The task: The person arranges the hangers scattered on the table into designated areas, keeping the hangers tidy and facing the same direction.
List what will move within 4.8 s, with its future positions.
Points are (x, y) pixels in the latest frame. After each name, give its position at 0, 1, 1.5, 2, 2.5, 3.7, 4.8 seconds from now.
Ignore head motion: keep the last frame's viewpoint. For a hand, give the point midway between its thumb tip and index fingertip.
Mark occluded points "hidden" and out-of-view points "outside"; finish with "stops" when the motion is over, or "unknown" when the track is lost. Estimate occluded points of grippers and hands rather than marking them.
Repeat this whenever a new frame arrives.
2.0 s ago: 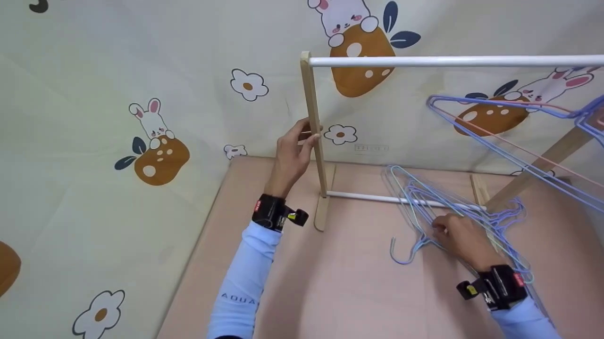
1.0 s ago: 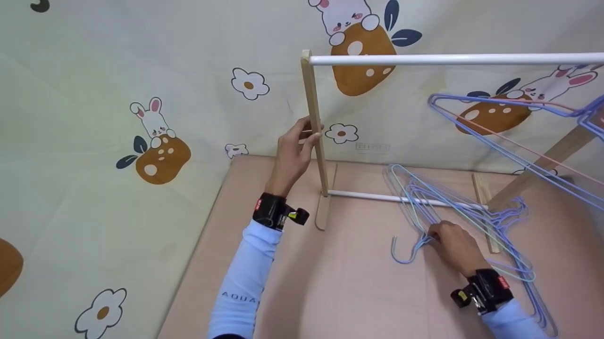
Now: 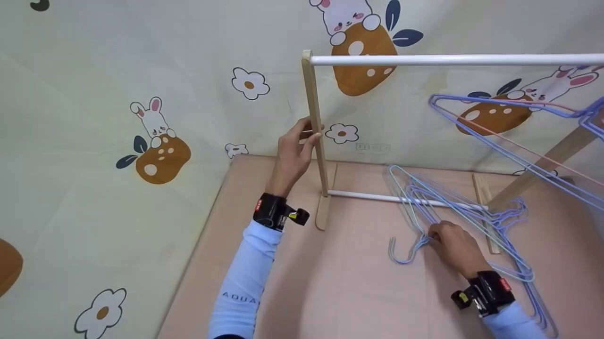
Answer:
blue wire hanger: (453, 226) (455, 225) (459, 221) (460, 212) (463, 207) (480, 197) (503, 185)
right hand: (427, 243) (430, 234) (438, 227) (446, 217) (456, 207) (486, 188) (524, 170)

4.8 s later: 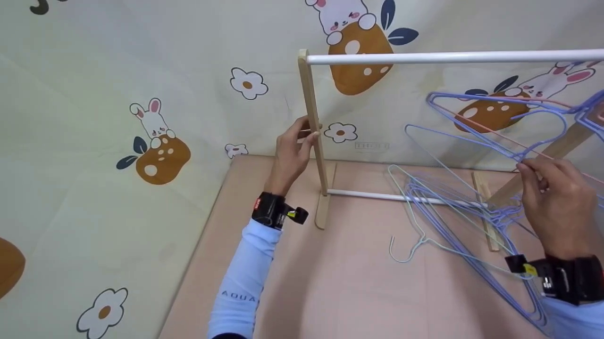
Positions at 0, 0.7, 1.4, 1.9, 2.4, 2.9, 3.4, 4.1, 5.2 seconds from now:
blue wire hanger: (500, 182) (518, 171) (535, 160) (541, 149) (548, 140) (548, 140) (539, 152) (537, 146) (537, 146)
right hand: (521, 167) (542, 153) (568, 142) (579, 128) (592, 121) (591, 117) (577, 125) (564, 143) (447, 214)

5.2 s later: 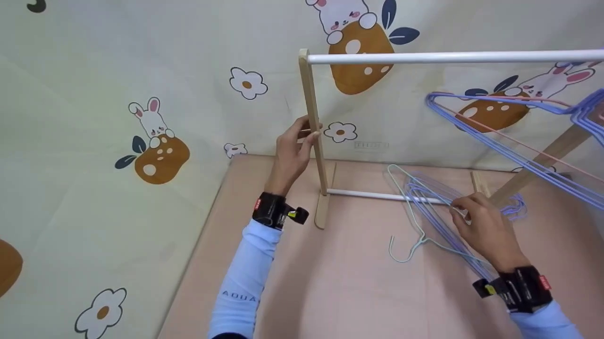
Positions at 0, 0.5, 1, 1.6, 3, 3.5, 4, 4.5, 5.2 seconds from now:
right hand: (447, 213) (438, 226) (434, 238) (424, 244) (427, 244) (432, 240) (436, 238) (440, 235) (445, 230)

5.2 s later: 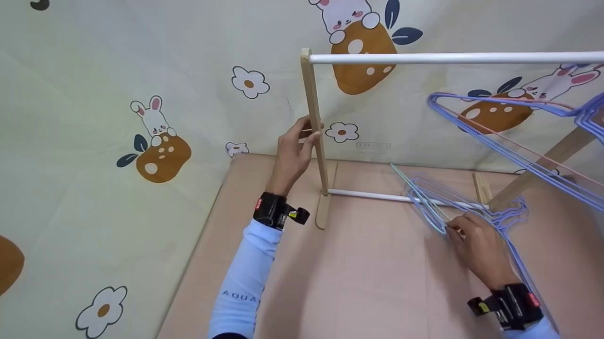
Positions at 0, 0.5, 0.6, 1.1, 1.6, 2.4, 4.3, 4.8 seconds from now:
mint green wire hanger: (456, 227) (456, 225) (459, 223) (475, 207) (485, 200) (510, 187) hidden (541, 151)
right hand: (446, 231) (456, 223) (460, 220) (481, 203) (498, 190) (537, 171) unknown

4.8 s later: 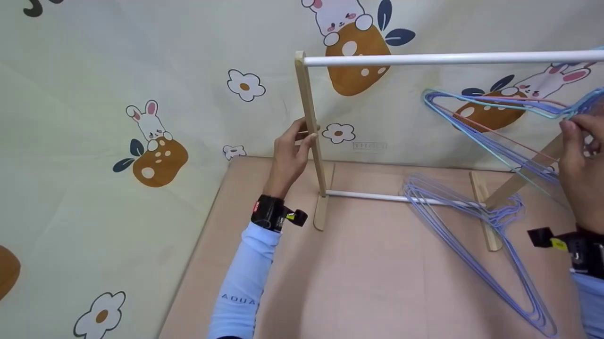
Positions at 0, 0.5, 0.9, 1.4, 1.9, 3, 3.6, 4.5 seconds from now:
right hand: (576, 120) (567, 129) (562, 141) (505, 167) (475, 200) (511, 234) (497, 234) (502, 235)

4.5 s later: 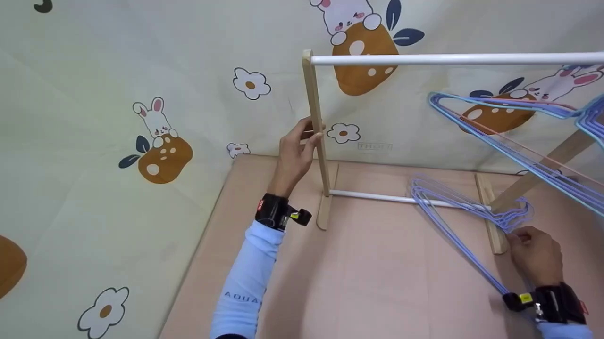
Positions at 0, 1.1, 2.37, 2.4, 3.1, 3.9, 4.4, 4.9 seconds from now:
lavender-blue wire hanger: (490, 241) (496, 244) (491, 237) (490, 236) (481, 216) (501, 190) (515, 175) (529, 158)
right hand: (507, 239) (526, 238) (507, 228) (506, 227) (495, 206) (525, 175) (547, 155) (570, 137)

